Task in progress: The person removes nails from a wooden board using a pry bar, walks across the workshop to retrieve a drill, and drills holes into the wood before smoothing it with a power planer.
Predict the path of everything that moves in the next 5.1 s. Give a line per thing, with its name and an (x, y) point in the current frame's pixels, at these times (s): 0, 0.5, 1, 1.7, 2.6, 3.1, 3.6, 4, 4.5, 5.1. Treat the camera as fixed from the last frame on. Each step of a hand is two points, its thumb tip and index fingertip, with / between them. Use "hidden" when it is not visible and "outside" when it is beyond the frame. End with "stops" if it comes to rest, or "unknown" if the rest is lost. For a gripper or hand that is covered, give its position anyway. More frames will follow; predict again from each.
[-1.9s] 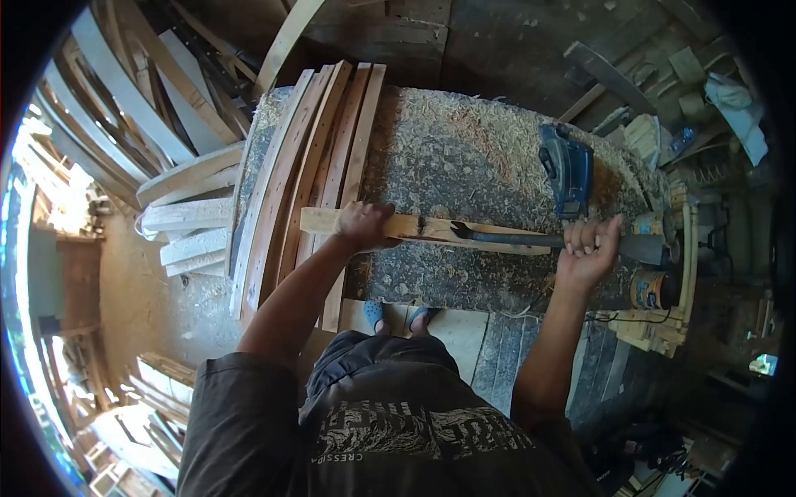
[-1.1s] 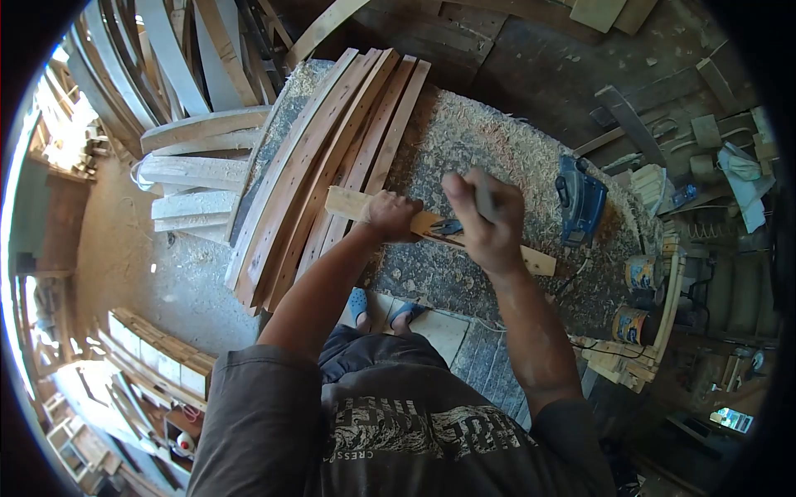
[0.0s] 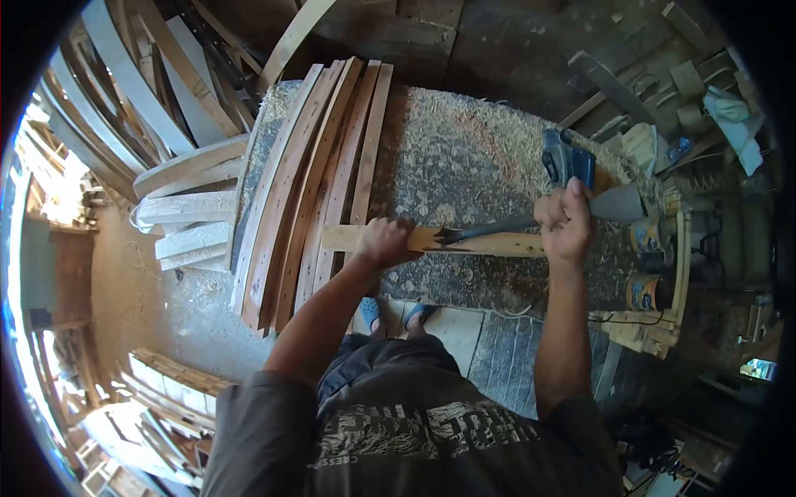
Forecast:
notched light wooden board: (435, 240) (441, 243) (449, 245) (454, 245) (461, 245) (460, 246) (470, 244) (447, 244) (454, 241) (453, 241)
dark metal pry bar: (535, 221) (521, 239) (560, 233) (554, 247) (623, 274) (615, 260) (644, 256) (638, 254) (628, 239) (637, 240)
left hand: (415, 258)/(398, 231) (426, 261)/(411, 232) (428, 254)/(413, 227) (428, 266)/(412, 238) (432, 261)/(419, 235) (433, 261)/(418, 235) (439, 260)/(422, 236) (417, 259)/(400, 234) stops
right hand: (574, 183)/(563, 216) (558, 201)/(546, 233) (619, 206)/(608, 232) (611, 237)/(599, 256) (647, 252)/(630, 269) (639, 225)/(620, 244) (676, 231)/(664, 247) (661, 230)/(647, 241) (661, 209)/(652, 229) (683, 221)/(672, 236)

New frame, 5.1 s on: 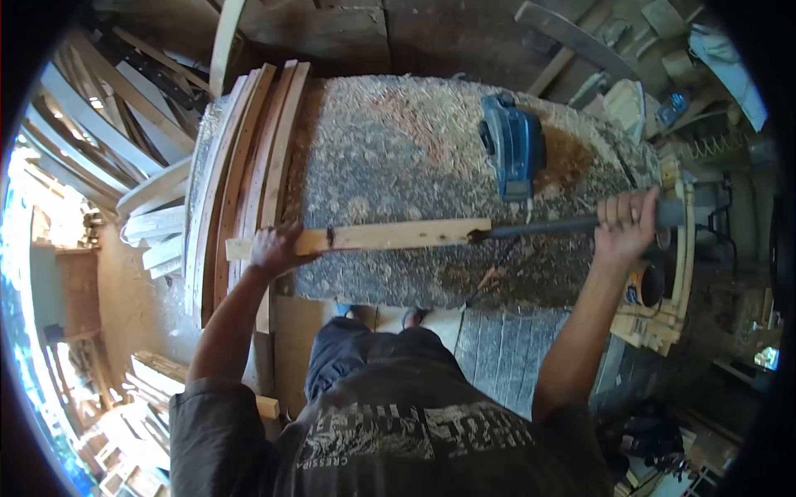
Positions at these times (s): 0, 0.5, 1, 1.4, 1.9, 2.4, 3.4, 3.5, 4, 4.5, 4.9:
notched light wooden board: (353, 237) (352, 242) (354, 257) (316, 267) (312, 257) (336, 249) (351, 252) (355, 254) (367, 250) (366, 254) (365, 291)
dark metal pry bar: (578, 224) (575, 236) (585, 247) (447, 238) (495, 232) (490, 256) (572, 228) (570, 227) (576, 239) (572, 249) (567, 251)
left hand: (317, 256)/(297, 235) (320, 254)/(299, 230) (324, 261)/(309, 228) (328, 260)/(308, 233) (328, 259)/(310, 233) (328, 264)/(310, 239) (337, 265)/(318, 239) (336, 265)/(316, 240) (340, 261)/(315, 241) (338, 270)/(316, 245) (401, 223)/(404, 206)
right hand: (656, 190)/(637, 215) (643, 220)/(631, 229) (663, 220)/(640, 244) (411, 190)/(430, 231) (543, 163)/(531, 202) (541, 223)/(544, 243) (658, 196)/(637, 223) (663, 191)/(641, 219) (663, 229)/(644, 244) (646, 249)/(629, 259) (637, 253)/(623, 265)

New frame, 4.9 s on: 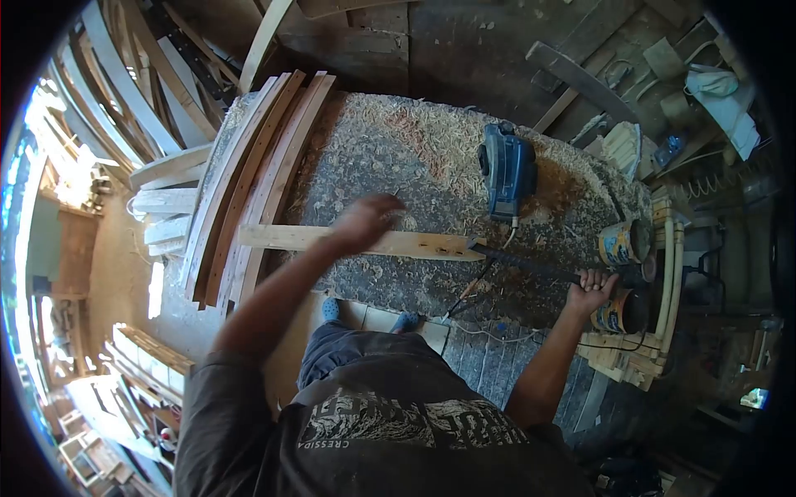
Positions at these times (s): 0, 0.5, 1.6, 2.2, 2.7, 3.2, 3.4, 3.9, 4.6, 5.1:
notched light wooden board: (371, 245) (371, 245) (336, 243) (347, 238) (357, 238) (362, 239) (364, 239) (365, 239) (381, 242) (381, 242)
dark metal pry bar: (550, 270) (553, 262) (414, 212) (452, 219) (532, 223) (544, 241) (548, 246) (546, 265) (572, 276) (602, 286)
left hand: (397, 220)/(402, 206) (443, 233)/(434, 239) (319, 264)/(309, 228) (318, 255)/(309, 231) (326, 252)/(315, 229) (329, 249)/(316, 226) (329, 245)/(317, 222) (329, 252)/(318, 225) (456, 221)/(454, 219) (406, 214)/(402, 205)
right hand: (618, 275)/(603, 285) (638, 263)/(619, 275) (334, 201)/(376, 223) (418, 147)/(416, 176) (578, 163)/(567, 184) (619, 203)/(602, 221) (624, 212)/(610, 224) (614, 261)/(600, 270) (658, 285)/(640, 292) (636, 245)/(627, 266)

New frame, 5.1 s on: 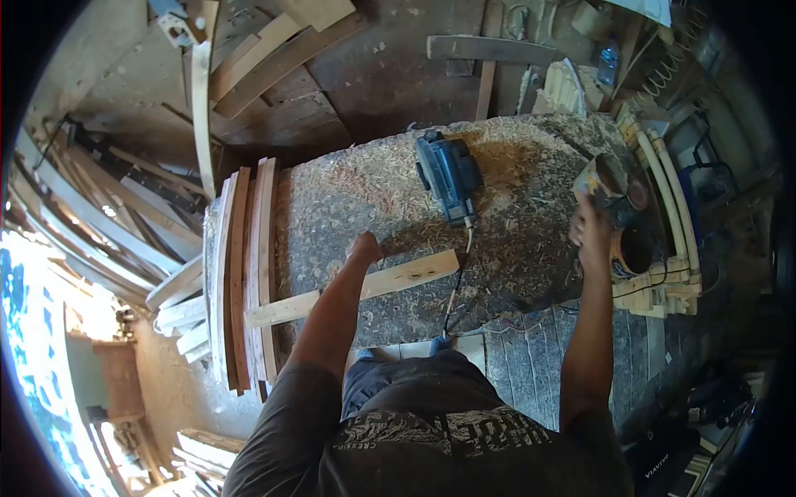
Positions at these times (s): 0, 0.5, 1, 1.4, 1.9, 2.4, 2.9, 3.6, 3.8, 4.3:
dark metal pry bar: (582, 242) (536, 236) stops
left hand: (377, 255)/(371, 248) (381, 258)/(374, 252) (336, 234)/(337, 234) (352, 332)/(361, 324) (302, 435)/(301, 422) (273, 495)/(273, 492) outside (289, 445)/(289, 441) (309, 410)/(307, 403) (334, 301)/(328, 287)
right hand: (584, 189)/(587, 215) (525, 174)/(532, 180) (476, 257)/(479, 254) (483, 230)/(486, 231) (290, 398)/(288, 392) outside (274, 463)/(274, 457) (439, 431)/(446, 428) (490, 407)/(495, 405) (538, 401)/(539, 404)

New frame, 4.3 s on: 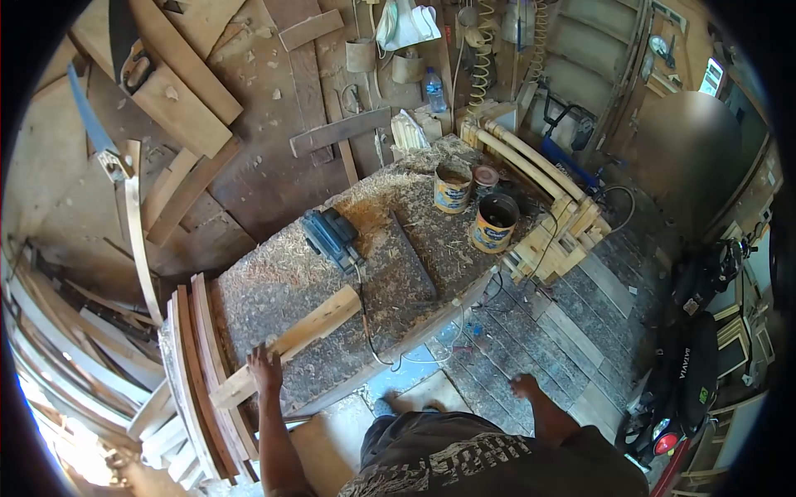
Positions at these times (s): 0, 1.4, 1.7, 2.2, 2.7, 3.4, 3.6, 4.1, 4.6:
notched light wooden board: (289, 345) (286, 351) (280, 308) (551, 238) (643, 211) (659, 180) (651, 171) (635, 154) (657, 158)
left hand: (273, 354)/(265, 344) (281, 369)/(273, 356) (301, 340)/(289, 329) (593, 261)/(586, 254) (665, 209)/(658, 207) (676, 175)/(669, 174) (665, 166)/(659, 165) (651, 156)/(643, 154) (671, 157)/(665, 155)
right hand: (506, 382)/(510, 385) (516, 395)/(519, 400) (540, 417)/(541, 423) (618, 375)/(615, 380) (656, 348)/(654, 352) (683, 255)/(682, 258) (692, 233)/(691, 234) (688, 200)/(688, 205) (702, 216)/(700, 218)

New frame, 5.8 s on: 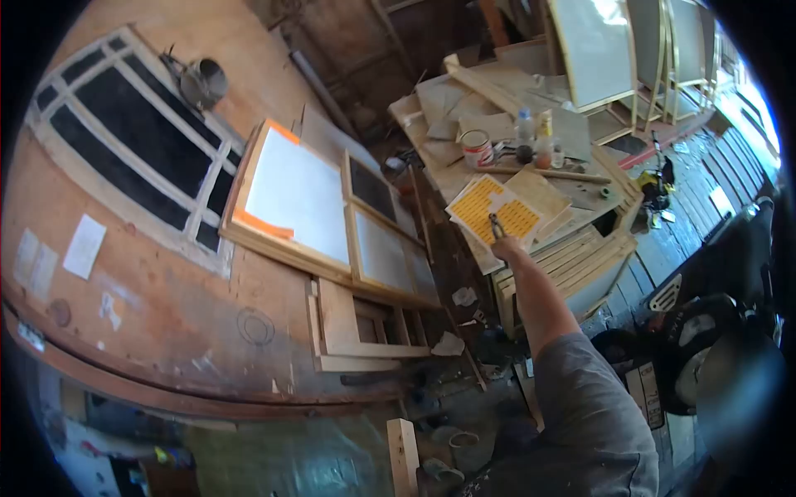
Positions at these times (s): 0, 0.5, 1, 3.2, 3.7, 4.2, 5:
notched light wooden board: (403, 466) outside outside hidden hidden hidden hidden
metal pincers: (496, 229) (600, 472) outside hidden hidden hidden hidden

